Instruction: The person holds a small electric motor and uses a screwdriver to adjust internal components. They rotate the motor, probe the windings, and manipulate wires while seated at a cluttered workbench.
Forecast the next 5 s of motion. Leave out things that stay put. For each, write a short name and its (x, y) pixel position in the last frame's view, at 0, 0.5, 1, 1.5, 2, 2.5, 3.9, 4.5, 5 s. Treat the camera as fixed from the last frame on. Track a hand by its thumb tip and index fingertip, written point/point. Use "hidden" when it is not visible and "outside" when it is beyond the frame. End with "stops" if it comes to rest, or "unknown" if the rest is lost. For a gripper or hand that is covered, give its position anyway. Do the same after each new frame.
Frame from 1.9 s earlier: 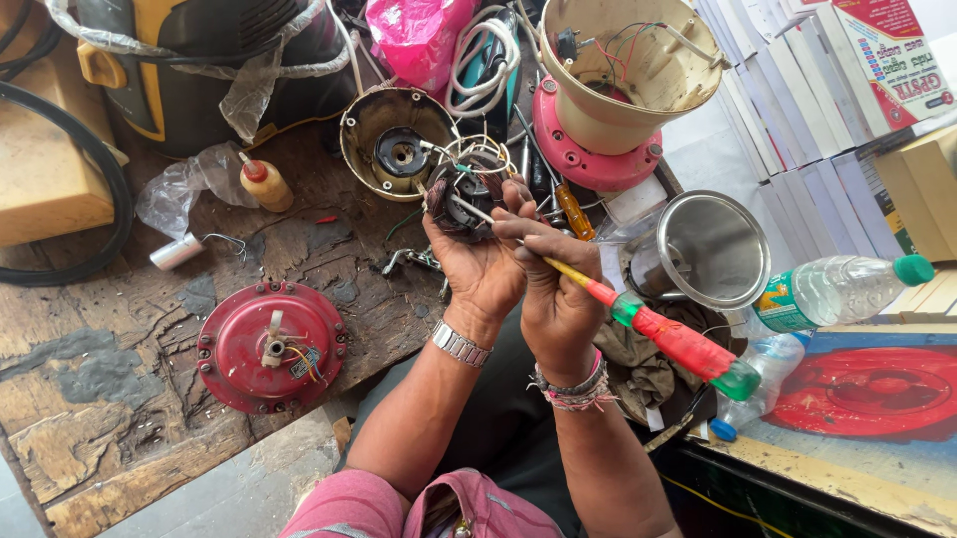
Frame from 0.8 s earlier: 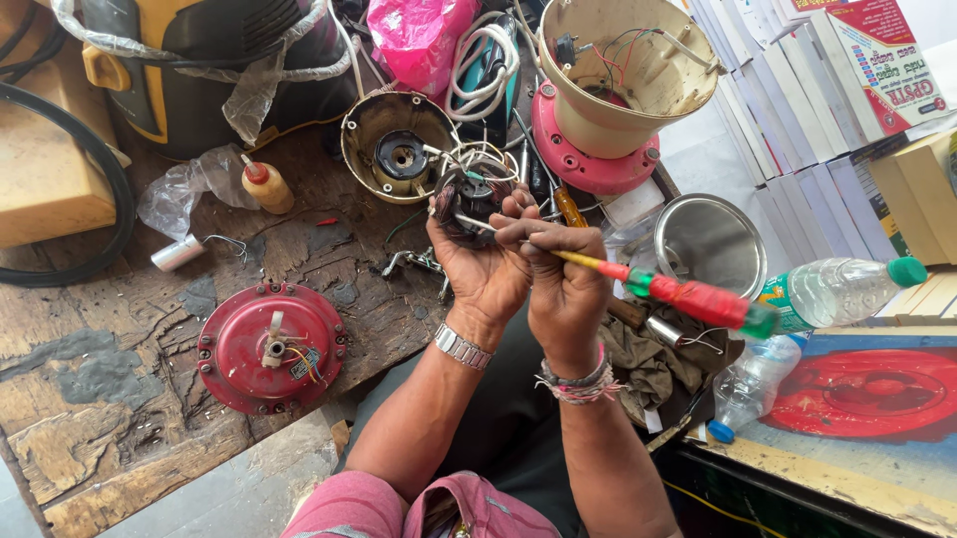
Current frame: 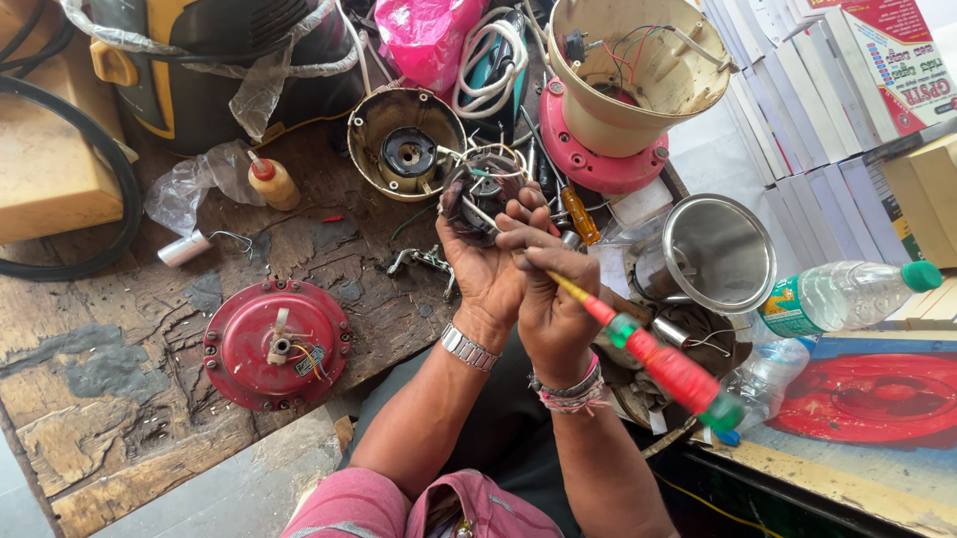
motor stator with wire leads: (484, 199) (483, 200) (479, 200) (481, 201) (487, 201) (477, 203) (488, 214) (478, 231) (474, 233)
red and green screwdriver: (600, 311) (632, 318) (606, 309) (619, 311) (629, 311) (641, 350) (629, 382) (613, 405) (587, 404)
left hand: (448, 199)/(528, 192) (441, 197)/(528, 179) (436, 202)/(527, 184) (442, 199)/(533, 185) (438, 200)/(541, 186) (421, 200)/(530, 170) (427, 216)/(541, 175) (415, 226)/(525, 196) (413, 223)/(518, 186)
right hand: (524, 257)/(536, 252) (551, 255)/(565, 253) (529, 259)/(540, 256) (537, 256)/(549, 255) (542, 258)/(560, 254) (555, 284)/(578, 281) (552, 303)/(577, 302) (537, 321)/(565, 322) (519, 316)/(548, 319)

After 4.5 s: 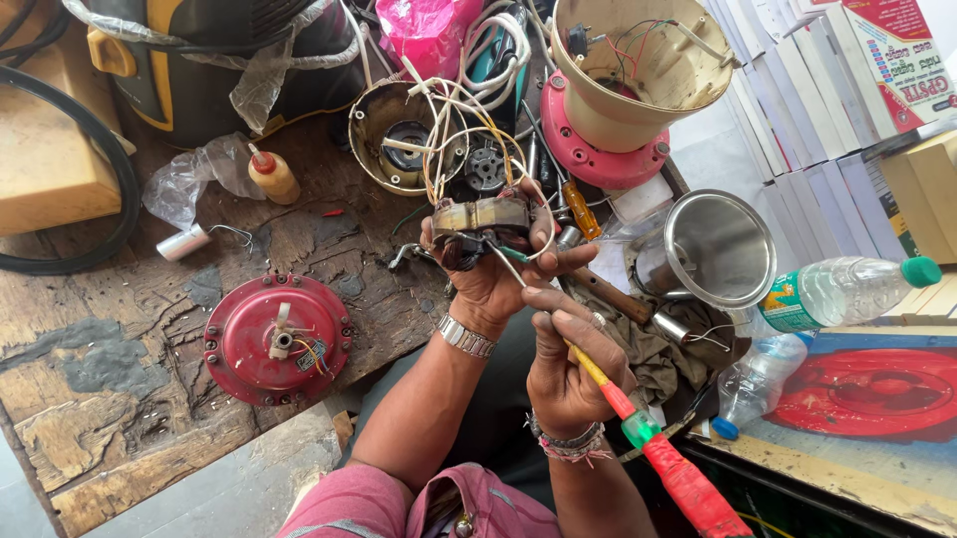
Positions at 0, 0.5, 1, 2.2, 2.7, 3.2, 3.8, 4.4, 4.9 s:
motor stator with wire leads: (480, 226) (475, 228) (479, 229) (469, 220) (471, 215) (445, 168) (486, 185) (494, 178) (513, 183)
red and green screwdriver: (618, 399) (591, 398) (590, 405) (635, 426) (622, 399) (663, 248) (576, 193) stops
left hand: (417, 220)/(527, 191) (415, 218)/(520, 181) (422, 221)/(528, 202) (415, 214)/(522, 182) (418, 210)/(523, 184) (468, 167)/(428, 139) (534, 202)/(443, 141) (532, 196)/(460, 135) (541, 200)/(474, 135)
right hand: (540, 316)/(568, 317) (522, 311)/(551, 313) (527, 321)/(553, 318) (555, 334)/(579, 329) (552, 325)/(574, 321) (619, 199)/(629, 191) (561, 160)/(548, 165) (508, 229)/(519, 218) (530, 250)/(540, 229)

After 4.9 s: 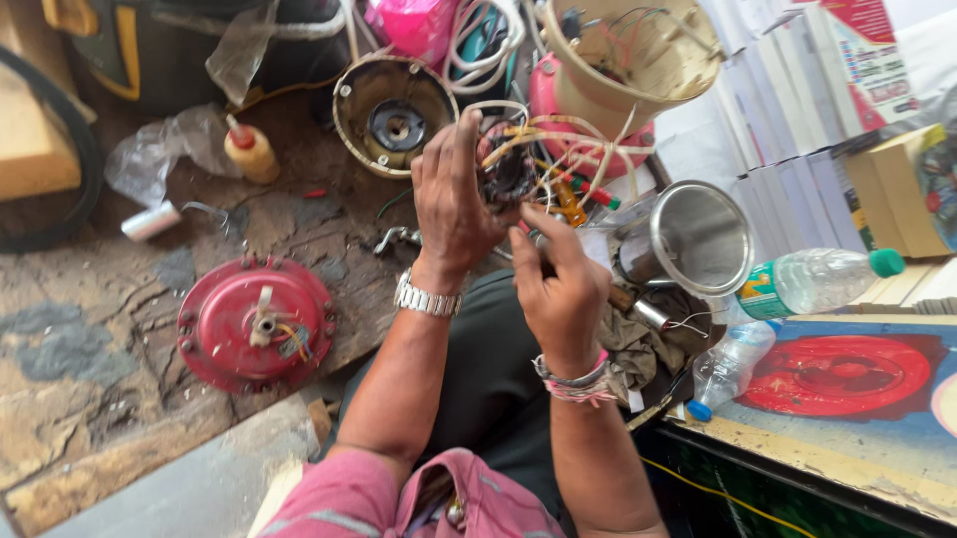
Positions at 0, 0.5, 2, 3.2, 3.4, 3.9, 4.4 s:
motor stator with wire leads: (502, 169) (510, 188) (523, 185) (380, 144) (394, 141) (411, 138) (456, 153)
motor rotor with shaft: (466, 237) (466, 237) (466, 237) (466, 237) (470, 236) (532, 211) (495, 189)
left hand: (530, 186)/(465, 117) (518, 179)/(505, 133) (525, 189)/(514, 140) (319, 148)/(418, 125) (334, 150)/(441, 126) (347, 142)/(448, 121) (406, 149)/(482, 125)
right hand: (518, 237)/(529, 216) (516, 238)/(515, 206) (507, 247)/(520, 204) (493, 257)/(504, 237) (488, 254)/(499, 244) (561, 251)/(568, 242) (516, 225)/(531, 207)

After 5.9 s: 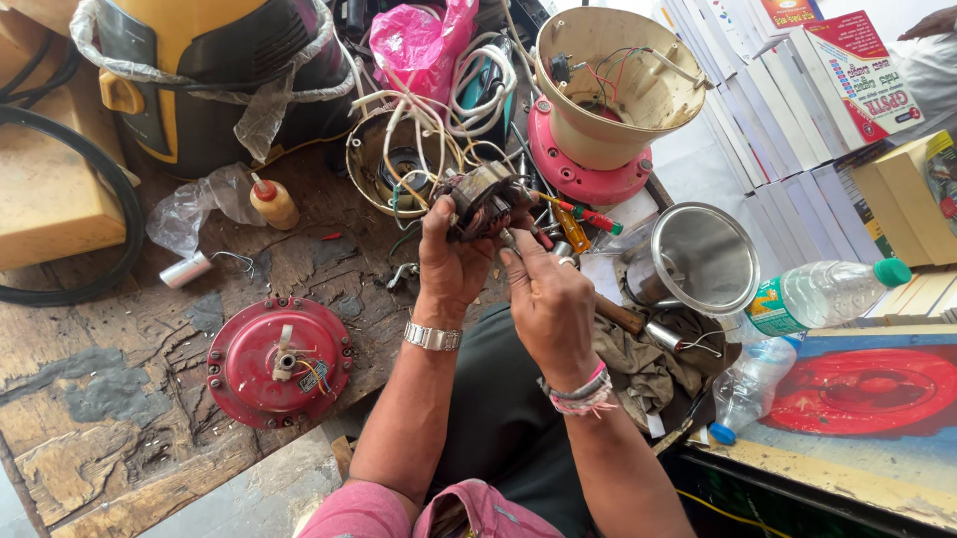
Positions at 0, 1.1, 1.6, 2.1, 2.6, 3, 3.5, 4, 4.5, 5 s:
motor stator with wire leads: (481, 200) (471, 217) (466, 218) (482, 220) (519, 239) (563, 280) (563, 280) (552, 267) stops
motor rotor with shaft: (489, 214) (477, 231) (475, 235) (485, 235) (520, 242) (571, 284) (572, 284) (557, 266) stops
left hand: (441, 201)/(502, 180) (416, 224)/(493, 180) (416, 241)/(490, 180) (436, 240)/(493, 183) (532, 291)/(508, 193) (571, 316)/(567, 216) (574, 311)/(566, 214) (564, 298)/(551, 204) stops
right hand: (509, 241)/(517, 221) (496, 275)/(491, 253) (503, 278)/(488, 267) (497, 270)/(496, 247) (516, 267)/(516, 248) (537, 278)/(552, 228) (558, 272)/(569, 232) (545, 272)/(564, 228) (527, 278)/(559, 231) (525, 278)/(558, 231)

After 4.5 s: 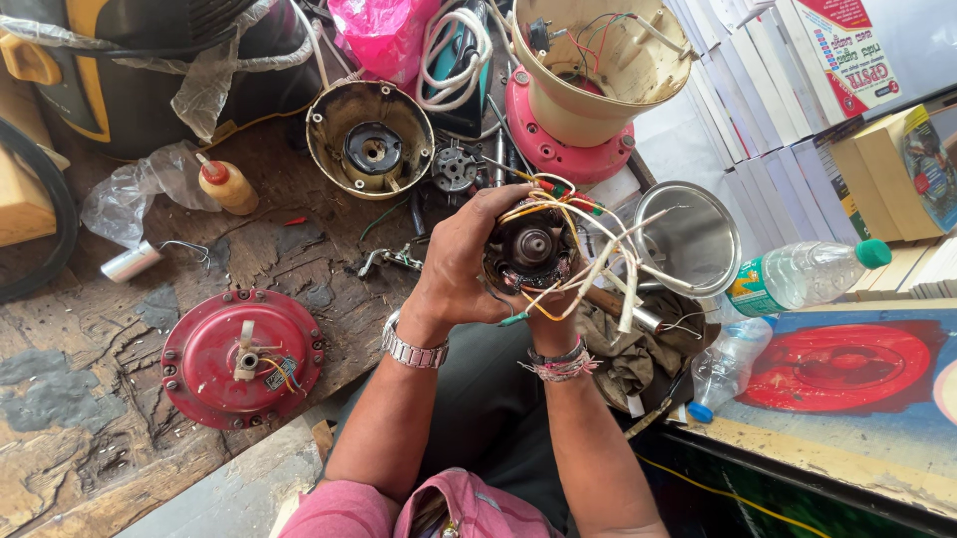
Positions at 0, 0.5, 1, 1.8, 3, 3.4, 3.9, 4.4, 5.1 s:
motor stator with wire leads: (531, 251) (531, 252) (533, 253) (522, 242) (331, 155) (316, 218) (297, 217) (299, 230) (299, 230)
motor rotor with shaft: (534, 247) (536, 249) (540, 250) (523, 234) (467, 236) (450, 247) (457, 241) (443, 240) (443, 240)
left hand: (543, 282)/(529, 187) (549, 278)/(530, 185) (549, 283)/(533, 185) (544, 274)/(514, 181) (389, 159)/(281, 132) (367, 207)/(276, 199) (335, 188)/(218, 187) (360, 288)/(280, 262) (392, 289)/(382, 233)
right hand: (506, 261)/(538, 212) (505, 260)/(538, 211) (497, 269)/(541, 216) (503, 261)/(533, 216) (495, 253)/(496, 240) (475, 237)/(480, 229) (476, 242)/(480, 230) (463, 240)/(470, 230) (469, 232)/(474, 224)

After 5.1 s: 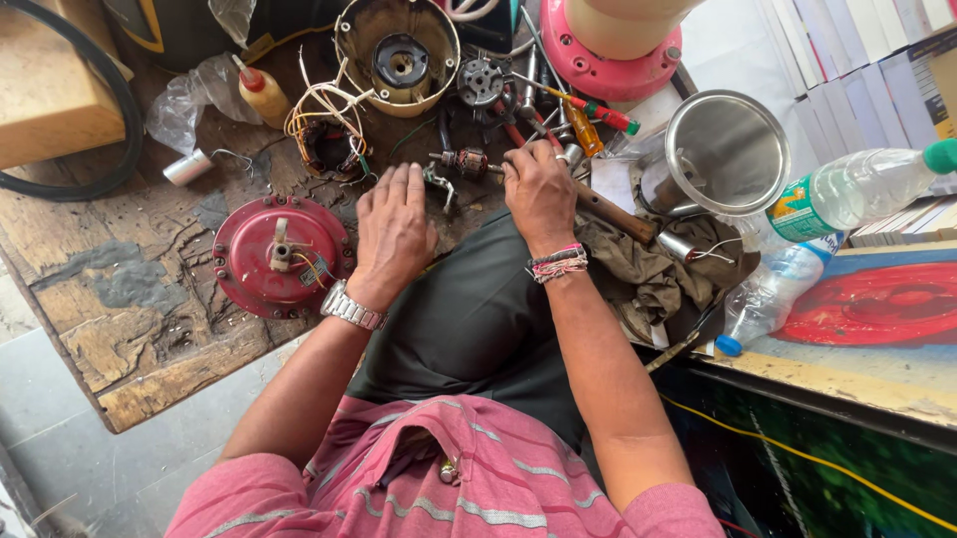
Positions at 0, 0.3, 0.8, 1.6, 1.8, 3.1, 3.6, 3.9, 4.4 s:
metal motor end bracket: (437, 181) (437, 181) (425, 193) (429, 178) (434, 174) (412, 168) (427, 185) (426, 183) (419, 178)
left hand: (424, 217)/(414, 158) (419, 214)/(401, 183) (417, 208)/(404, 190) (420, 193)/(424, 192) (423, 190)/(429, 189) (395, 202)/(390, 193) (414, 208)/(407, 197) (415, 210)/(407, 199) (413, 204)/(407, 183)
right hand: (501, 161)/(507, 153) (498, 163)/(504, 156) (496, 167)/(504, 160) (484, 179)/(492, 173) (483, 178)/(493, 173) (547, 131)/(546, 123) (486, 138)/(490, 124) (471, 145)/(465, 129) (447, 184)/(448, 165)

